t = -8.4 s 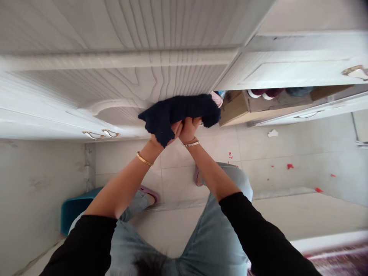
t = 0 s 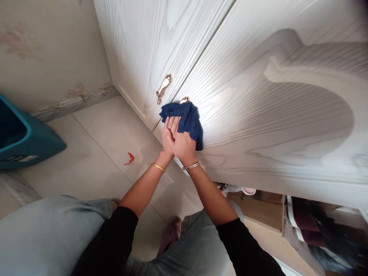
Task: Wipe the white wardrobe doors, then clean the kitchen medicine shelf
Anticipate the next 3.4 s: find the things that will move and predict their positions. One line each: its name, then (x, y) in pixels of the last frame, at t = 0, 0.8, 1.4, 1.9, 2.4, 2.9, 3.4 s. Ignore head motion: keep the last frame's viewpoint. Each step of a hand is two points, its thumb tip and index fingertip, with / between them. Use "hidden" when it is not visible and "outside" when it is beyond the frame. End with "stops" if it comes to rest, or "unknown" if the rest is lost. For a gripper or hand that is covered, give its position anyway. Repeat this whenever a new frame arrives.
dark blue cleaning cloth: (185, 121) (176, 123) (177, 120) (174, 121) (171, 123) (176, 121) (182, 114)
left hand: (175, 129)/(182, 118) (179, 103)/(173, 110) (180, 107)/(177, 110) (178, 107)/(175, 111) (174, 114)/(170, 117) (178, 114)/(173, 115) (185, 102)/(180, 107)

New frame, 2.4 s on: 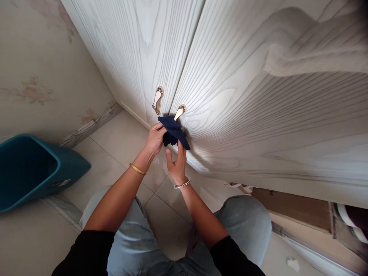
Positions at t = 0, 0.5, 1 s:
dark blue cleaning cloth: (174, 132) (178, 129) (183, 122)
left hand: (175, 124)/(172, 126) (179, 123)/(174, 124) (183, 110)/(179, 116)
right hand: (168, 150)/(178, 136) (171, 150)/(182, 136) (174, 147)/(187, 130)

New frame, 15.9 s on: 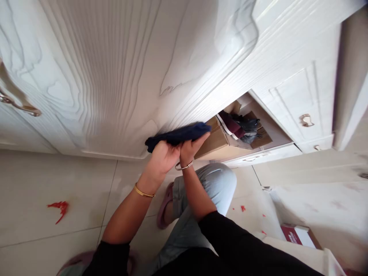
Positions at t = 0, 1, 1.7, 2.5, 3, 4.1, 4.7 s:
dark blue cleaning cloth: (178, 135) (184, 118) (150, 150) (148, 153) (146, 140) (113, 139) (103, 152)
left hand: (173, 136)/(176, 121) (167, 139)/(173, 131) (147, 158)/(152, 151) (139, 158)/(140, 158) (142, 159)/(148, 157) (133, 152)/(136, 147) unknown

